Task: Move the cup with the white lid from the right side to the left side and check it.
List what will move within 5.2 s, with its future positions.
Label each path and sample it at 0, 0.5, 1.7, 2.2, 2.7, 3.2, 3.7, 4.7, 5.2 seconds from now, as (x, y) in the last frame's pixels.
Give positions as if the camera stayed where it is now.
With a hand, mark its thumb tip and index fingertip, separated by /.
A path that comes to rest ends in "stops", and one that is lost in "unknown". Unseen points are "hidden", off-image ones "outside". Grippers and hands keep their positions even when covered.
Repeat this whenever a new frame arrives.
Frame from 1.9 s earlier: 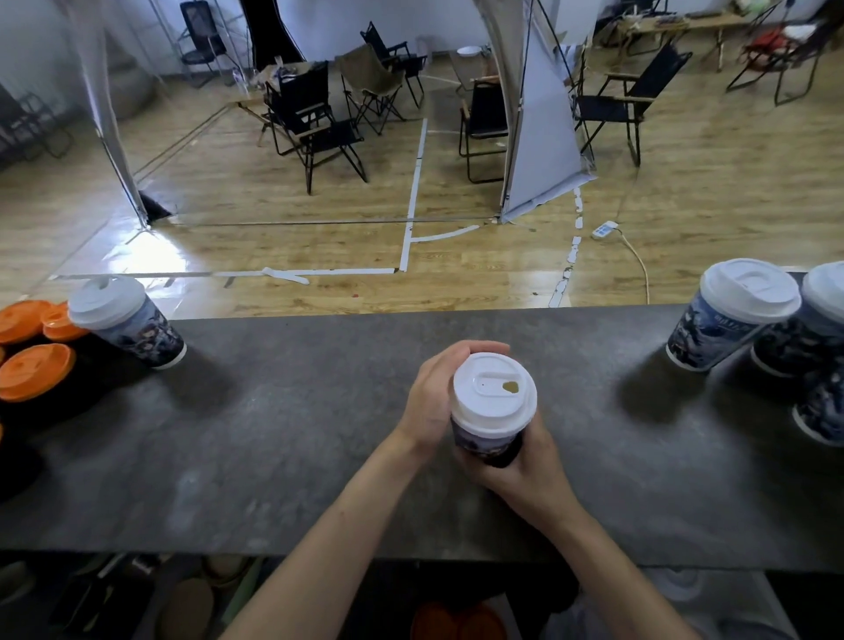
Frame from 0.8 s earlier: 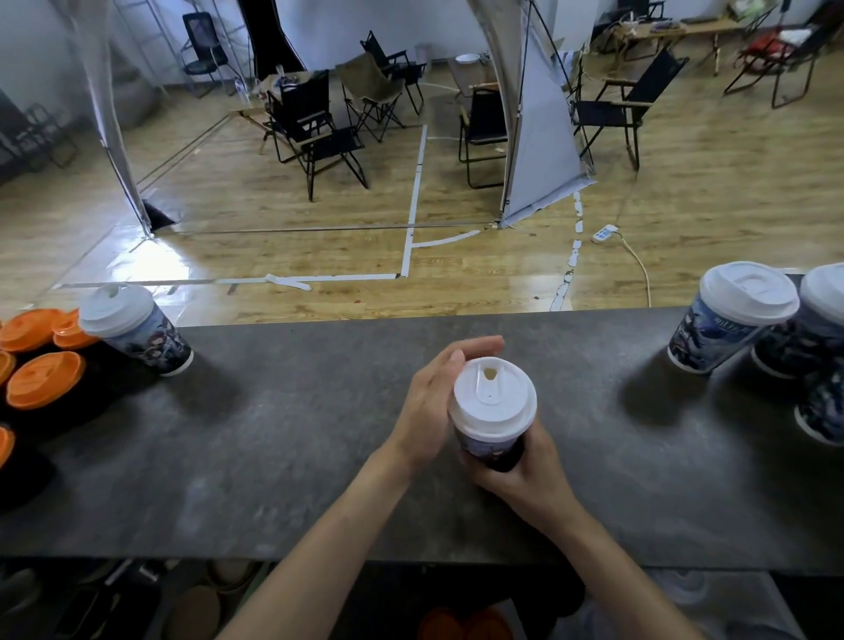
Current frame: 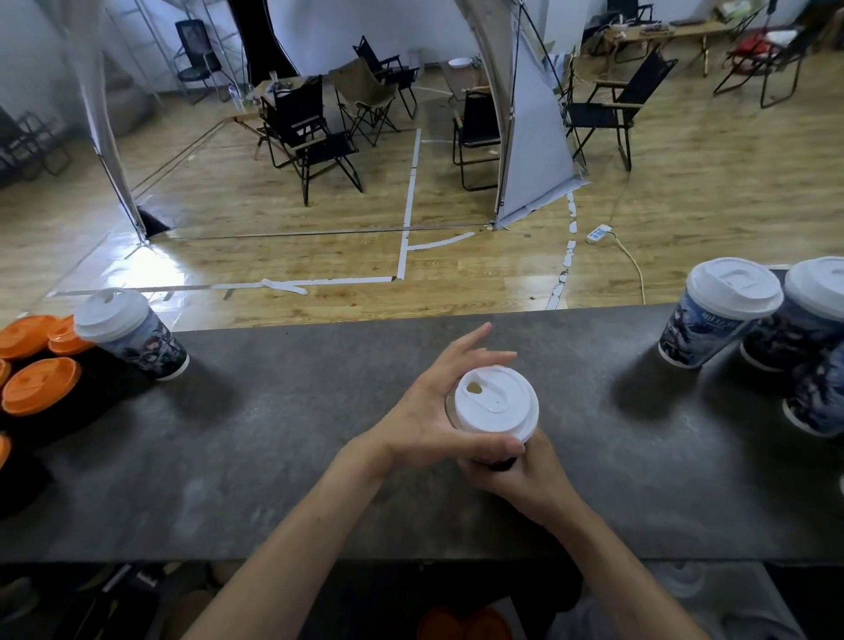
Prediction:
blue illustrated paper cup with white lid: (496, 413) (493, 413) (434, 190) (327, 93) (224, 93) (186, 136) (185, 186) (219, 183) (229, 184)
left hand: (515, 443)/(515, 358) (515, 430)/(508, 363) (425, 109)/(421, 123) outside/(370, 51) outside/(242, 20) outside/(230, 44) (119, 96)/(216, 127) (177, 129)/(251, 121) (185, 118)/(278, 125)
right hand: (470, 455)/(482, 390) (463, 454)/(484, 388) (455, 213)/(422, 243) (336, 64)/(302, 175) (199, 81)/(198, 177) (98, 189)/(227, 193) (149, 206)/(191, 230) (220, 179)/(186, 260) (184, 175)/(192, 265)

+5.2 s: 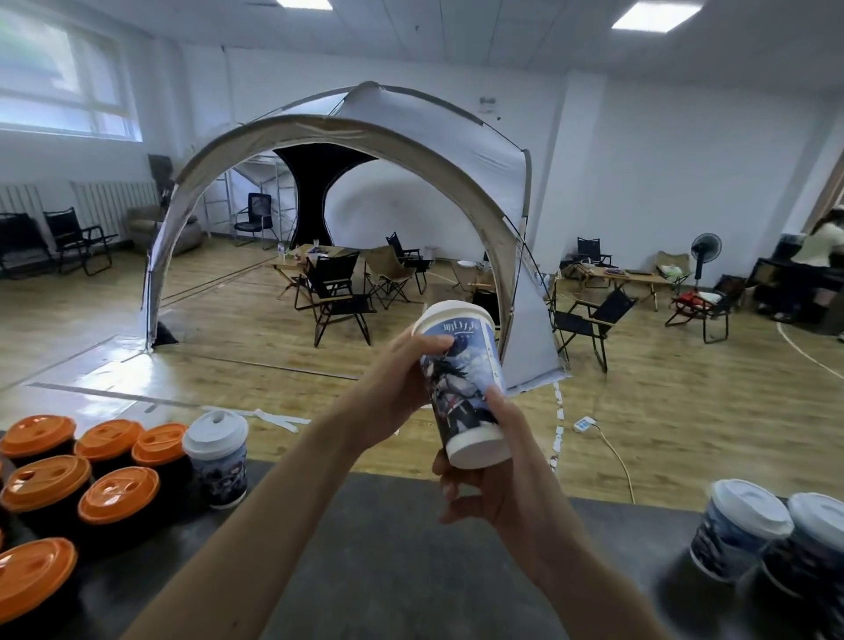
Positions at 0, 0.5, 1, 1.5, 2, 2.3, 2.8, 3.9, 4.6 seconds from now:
blue illustrated paper cup with white lid: (464, 384) (468, 374) (480, 363) (474, 363) (470, 371) (472, 370) (477, 373) (463, 390) (435, 443)
left hand: (454, 346)/(466, 343) (457, 332)/(471, 341) (467, 328)/(480, 335) (464, 342)/(469, 324) (474, 316)/(473, 318) (461, 322)/(465, 321) (461, 348)/(467, 330) (467, 360)/(459, 336) (373, 406)/(433, 422)
right hand: (481, 388)/(431, 431) (497, 371)/(430, 413) (522, 363)/(434, 399) (512, 361)/(430, 394) (500, 380)/(443, 410) (510, 372)/(444, 398) (512, 377)/(442, 396) (491, 396)/(438, 421) (435, 443)/(471, 420)

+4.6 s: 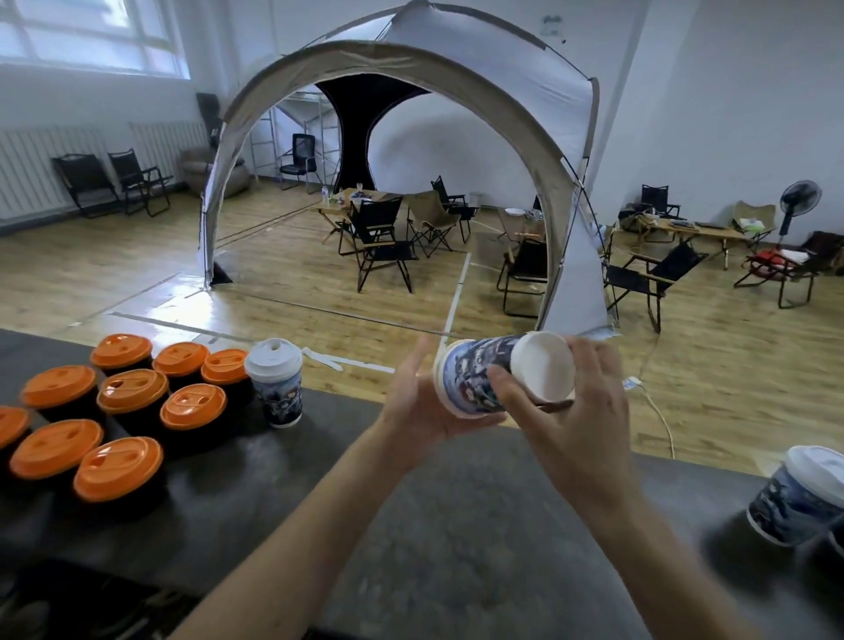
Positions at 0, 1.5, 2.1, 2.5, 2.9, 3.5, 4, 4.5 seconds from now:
blue illustrated paper cup with white lid: (498, 373) (240, 423) stops
blue illustrated paper cup with white lid: outside outside outside outside outside outside (553, 501) (553, 518)
blue illustrated paper cup with white lid: (799, 496) (799, 496) (799, 496) (799, 496) (832, 494) (631, 491) (403, 452) (404, 450)
left hand: (427, 339)/(487, 359) (264, 428)/(227, 381) (360, 475)/(340, 439) (673, 516)/(646, 464) outside (674, 518)/(669, 465) (427, 463)/(412, 417) (441, 465)/(410, 414)
right hand: (498, 374)/(535, 355) (266, 489)/(273, 441) (394, 471)/(405, 432) (753, 532)/(777, 494) outside (766, 592)/(820, 561) (497, 538)/(534, 482) (490, 553)/(548, 478)

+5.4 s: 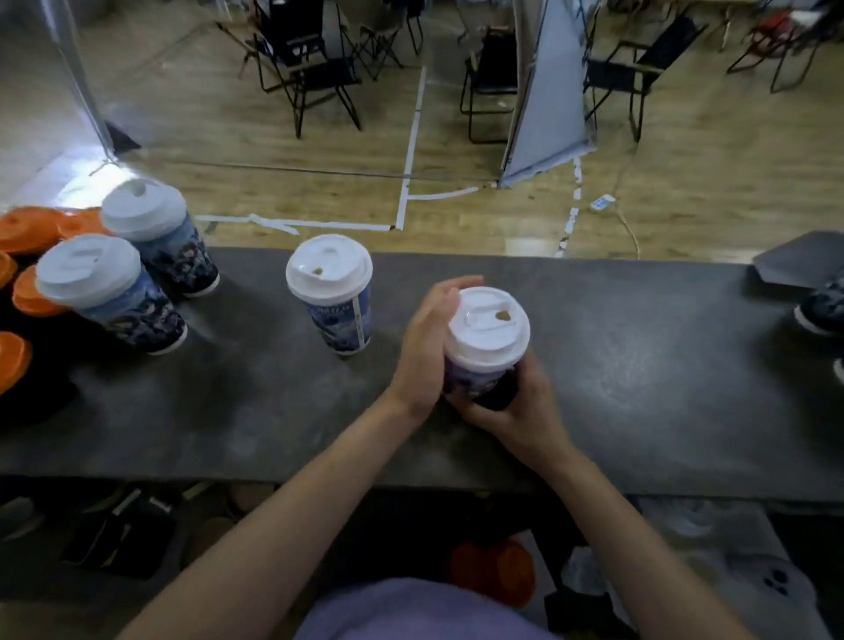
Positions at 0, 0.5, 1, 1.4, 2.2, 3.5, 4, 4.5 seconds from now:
left hand: (455, 293)/(480, 288) (455, 287)/(494, 306) (449, 288)/(485, 301) (464, 284)/(493, 303) (467, 284)/(494, 306) (468, 287)/(500, 304) (462, 300)/(499, 306) (471, 286)/(503, 301)

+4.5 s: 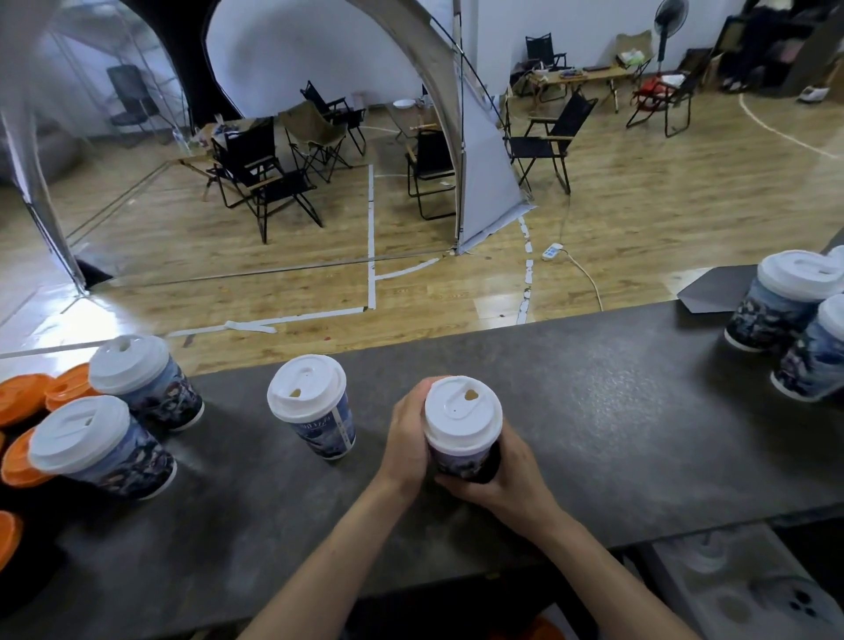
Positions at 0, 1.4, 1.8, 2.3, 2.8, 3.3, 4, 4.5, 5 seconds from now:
blue illustrated paper cup with white lid: (463, 428) (465, 426) (449, 302) (430, 198) (407, 74) (398, 18) (400, 73) (401, 126) (407, 128)
left hand: (433, 382)/(463, 390) (437, 376)/(463, 392) (459, 265)/(451, 250) (446, 126)/(402, 103) outside/(368, 31) outside (391, 14)/(374, 32) (403, 69)/(390, 84) outside/(425, 31)
right hand: (439, 477)/(464, 414) (447, 478)/(463, 417) (462, 330)/(434, 324) (460, 220)/(425, 245) (463, 46)/(378, 140) outside/(359, 131) (452, 93)/(374, 167) (408, 143)/(373, 193) (388, 192)/(430, 191)

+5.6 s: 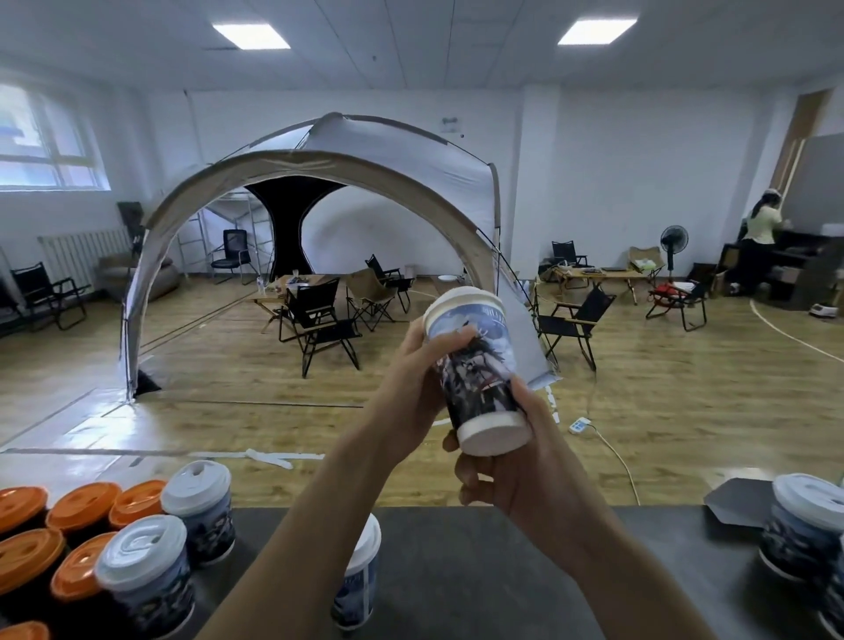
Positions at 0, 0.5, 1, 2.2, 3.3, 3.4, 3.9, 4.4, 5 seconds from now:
blue illustrated paper cup with white lid: (476, 369) (470, 366) (475, 364) (467, 364) (466, 368) (475, 360) (473, 360) (459, 380) (469, 378)
left hand: (475, 337)/(465, 320) (446, 297)/(466, 313) (460, 285)/(487, 320) (453, 279)/(480, 311) (437, 289)/(489, 327) (451, 298)/(484, 327) (474, 319)/(470, 320) (436, 299)/(477, 338) (465, 330)/(459, 328)
right hand: (504, 379)/(443, 408) (503, 379)/(436, 421) (484, 369)/(454, 402) (441, 414)/(463, 401) (475, 363)/(436, 401) (505, 358)/(431, 399) (508, 349)/(436, 396) (464, 380)/(433, 424) (470, 389)/(441, 404)

